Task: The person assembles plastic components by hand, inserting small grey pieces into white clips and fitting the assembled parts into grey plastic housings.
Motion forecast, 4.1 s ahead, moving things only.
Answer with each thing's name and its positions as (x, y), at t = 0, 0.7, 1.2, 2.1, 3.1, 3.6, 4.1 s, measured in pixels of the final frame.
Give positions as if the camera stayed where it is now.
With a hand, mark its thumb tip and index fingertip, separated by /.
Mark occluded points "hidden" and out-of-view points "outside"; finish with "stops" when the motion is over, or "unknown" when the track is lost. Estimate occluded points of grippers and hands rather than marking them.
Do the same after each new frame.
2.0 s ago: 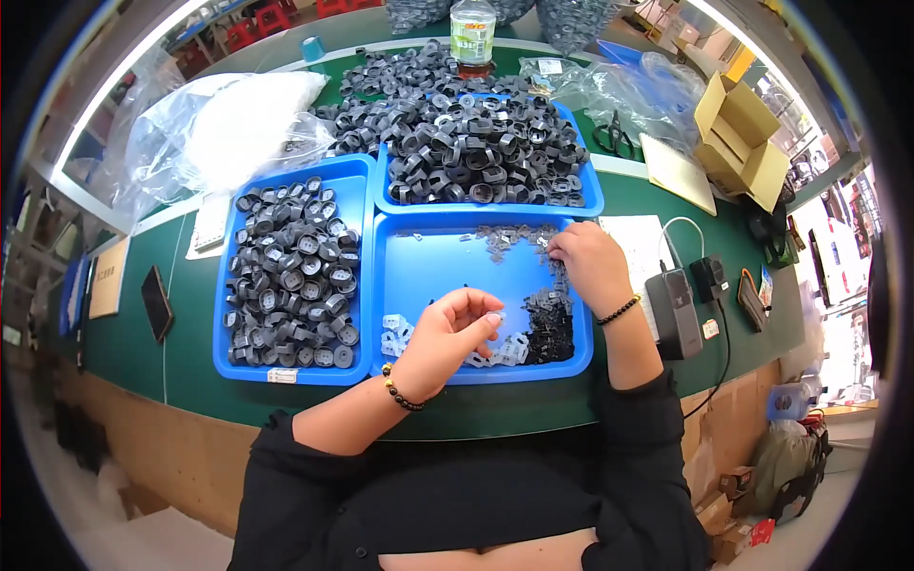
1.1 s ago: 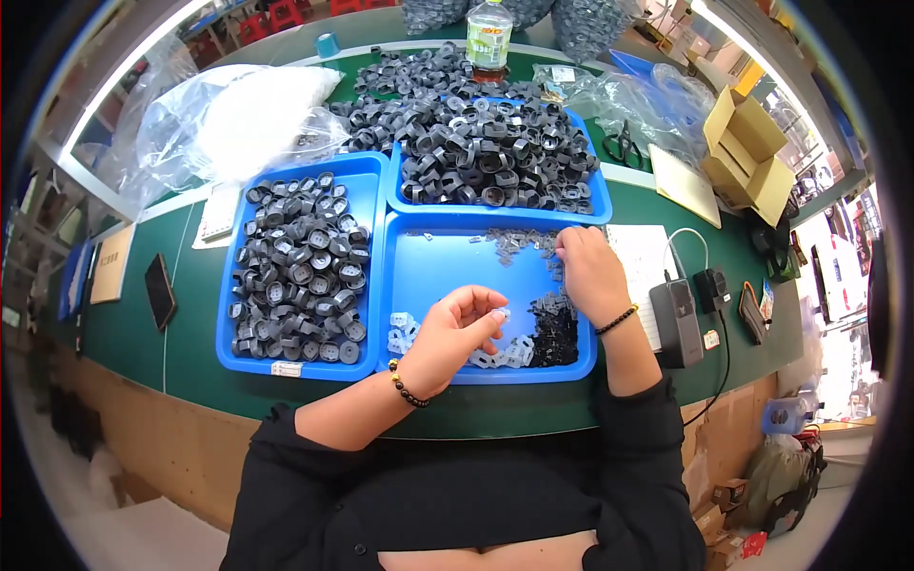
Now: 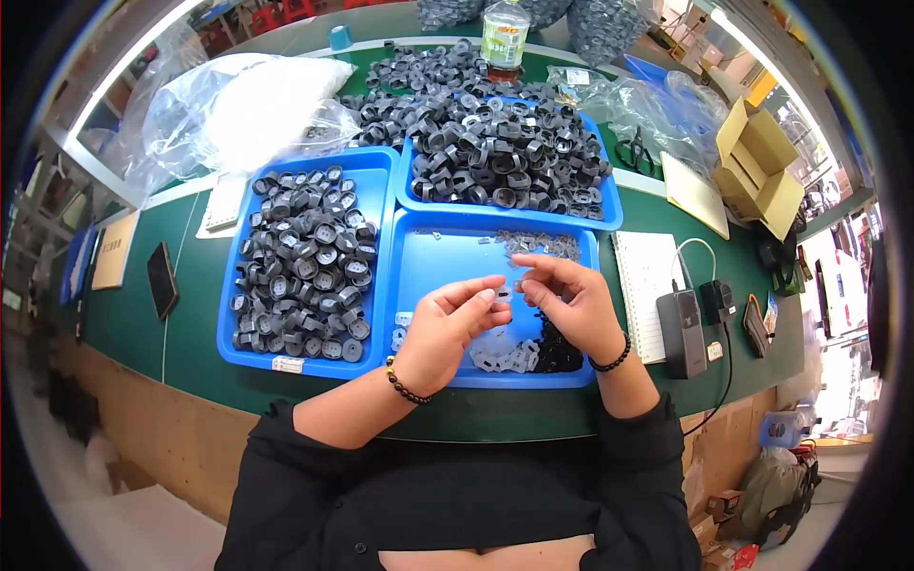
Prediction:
small grey insert piece: (518, 287) (516, 302) (512, 306) hidden hidden hidden hidden
grey plastic housing: hidden hidden hidden hidden hidden (613, 198) (535, 273)
left hand: (489, 296)/(501, 283) (488, 296)/(501, 286) (492, 305)/(504, 291) (493, 308)/(503, 293) (494, 287)/(491, 287) (505, 285)/(512, 278) (490, 284)/(483, 269)
right hand: (527, 290)/(518, 263) (528, 303)/(525, 246) (524, 309)/(521, 253) (519, 308)/(520, 259) (589, 201)/(577, 188) (601, 195)/(596, 188) (533, 290)/(527, 255)

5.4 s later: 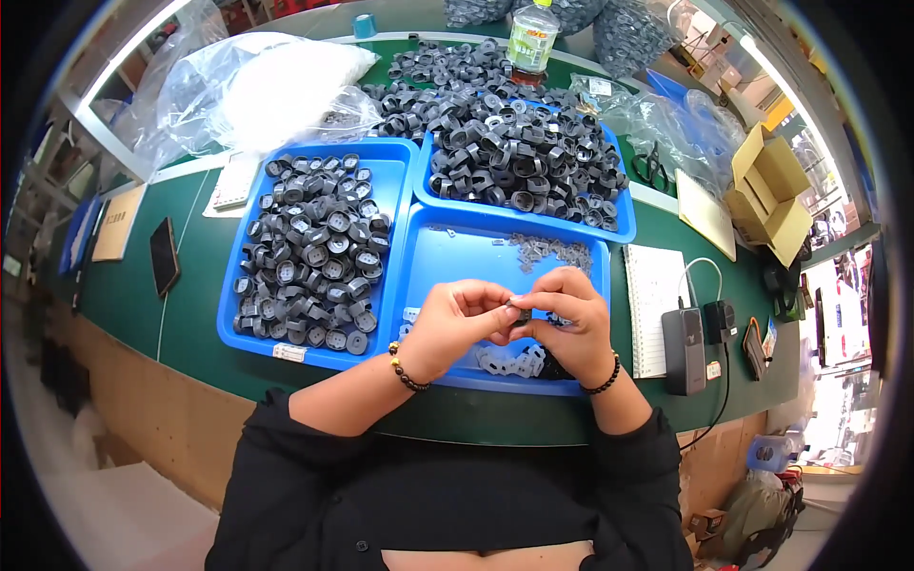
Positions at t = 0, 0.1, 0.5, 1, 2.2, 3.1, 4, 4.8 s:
grey plastic housing: (520, 315) (520, 316) (529, 334) (533, 320) (521, 312) hidden hidden hidden
left hand: (514, 311)/(519, 306) (514, 313)/(520, 307) (526, 333)/(535, 328) (524, 316)/(536, 313) (512, 308)/(512, 283) (465, 279)/(464, 268) (518, 330)/(522, 319) (503, 300)/(517, 284)
right hand: (521, 330)/(520, 300) (519, 330)/(518, 301) (531, 353)/(524, 317) (532, 341)/(529, 305) (522, 325)/(528, 277) (521, 335)/(517, 329) (564, 274)/(567, 272) (540, 300)/(532, 285)

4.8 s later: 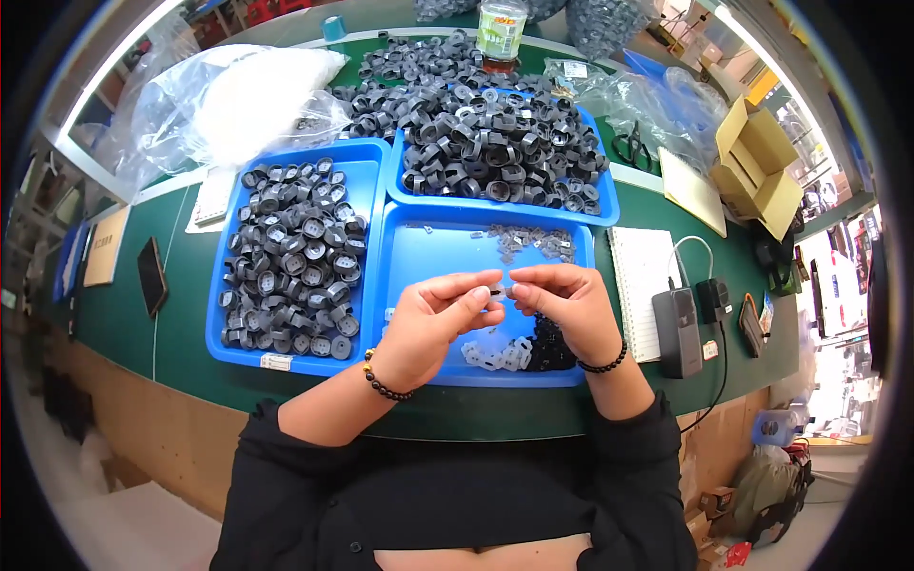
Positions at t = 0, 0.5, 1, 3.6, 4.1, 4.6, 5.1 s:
white plastic clip: (496, 293) (498, 297) (495, 305) (484, 277) hidden hidden hidden
grey plastic housing: hidden hidden hidden (505, 272) (498, 292) (499, 298) (504, 306)
left hand: (482, 294)/(496, 277) (486, 301)/(500, 280) (485, 308)/(498, 293) (475, 281)/(477, 270) (485, 297)/(477, 289) (488, 293)/(486, 282) (494, 301)/(511, 297)
right hand: (521, 292)/(513, 277) (524, 294)/(525, 272) (512, 305)/(531, 290) (501, 297)/(498, 256) (496, 309)/(495, 278) (499, 311)/(492, 282) (506, 325)/(497, 289)

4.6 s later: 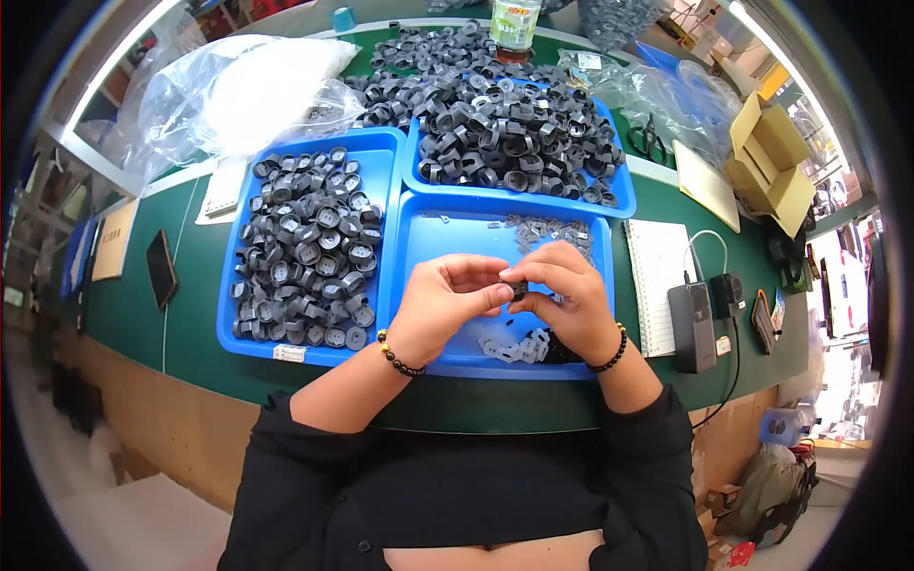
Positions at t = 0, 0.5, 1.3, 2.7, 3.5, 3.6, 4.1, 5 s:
grey plastic housing: (517, 288) (523, 297) (510, 285) (499, 305) hidden hidden hidden hidden
white plastic clip: hidden hidden hidden hidden hidden hidden (516, 311) (505, 284)
left hand: (507, 284)/(504, 272) (513, 292)/(529, 288) (498, 295)/(496, 274) (495, 308)/(496, 272) (505, 354)/(505, 342) (515, 365)/(518, 354) (512, 307)/(510, 315) (498, 285)/(501, 267)
right hand: (517, 302)/(511, 273) (524, 317)/(516, 279) (514, 320)/(514, 279) (507, 312)/(501, 287) (582, 242)/(579, 232) (592, 238)/(586, 232) (591, 259)/(590, 253) (540, 287)/(530, 267)

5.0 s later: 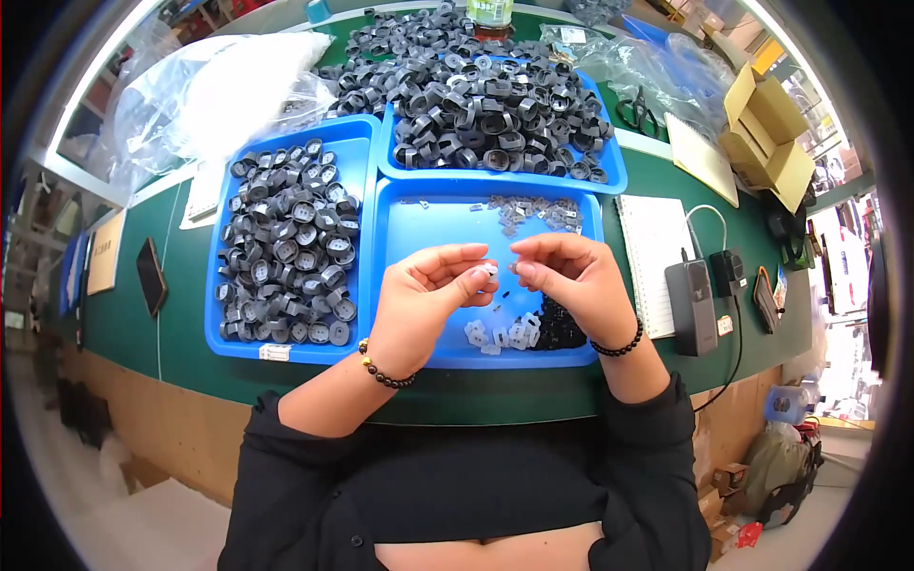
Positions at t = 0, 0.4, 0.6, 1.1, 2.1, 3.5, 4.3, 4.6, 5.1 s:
white plastic clip: (488, 270) (495, 273) (495, 275) (499, 282) (497, 285) (491, 261) (488, 262) (479, 247) hidden
grey plastic housing: hidden hidden hidden hidden hidden (535, 223) (515, 254) (509, 246) (499, 270)
left hand: (480, 271)/(484, 252) (483, 277)/(488, 260) (484, 279)/(489, 262) (483, 285)/(497, 265) (488, 285)/(497, 272) (488, 263)/(491, 250) (479, 265)/(483, 252) (470, 255)/(471, 239) (483, 274)/(477, 263)
right hand: (525, 271)/(514, 250) (521, 278)/(550, 250) (518, 278)/(552, 251) (523, 281)/(564, 260) (513, 283)/(552, 272) (534, 231)/(527, 207) (518, 258)/(513, 232) (504, 272)/(500, 232) (504, 287)/(490, 250)

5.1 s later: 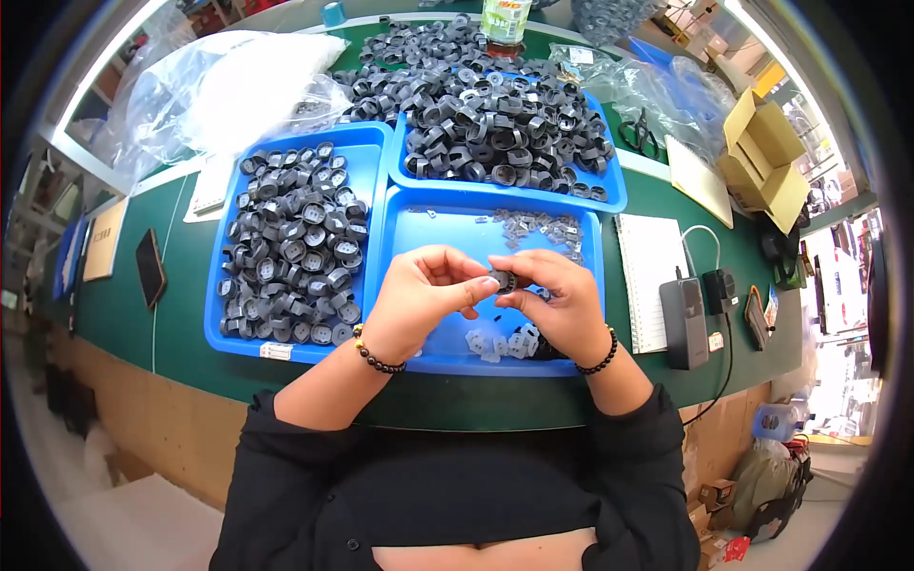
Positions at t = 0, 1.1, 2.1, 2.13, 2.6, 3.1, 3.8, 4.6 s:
grey plastic housing: (501, 281) (508, 315) (498, 294) (498, 295) (430, 237) (361, 183) stops
left hand: (488, 283)/(482, 273) (498, 318)/(508, 310) (486, 289)/(488, 259) (487, 289)/(487, 257) (375, 206)/(368, 195) (492, 345)/(502, 337) (511, 308)/(514, 297) (496, 282)/(510, 268)
right hand: (507, 297)/(495, 260) (507, 335)/(488, 303) (500, 311)/(499, 265) (500, 311)/(499, 264) (553, 242)/(555, 227) (568, 255)/(568, 249) (554, 256)/(556, 253) (529, 268)/(520, 261)

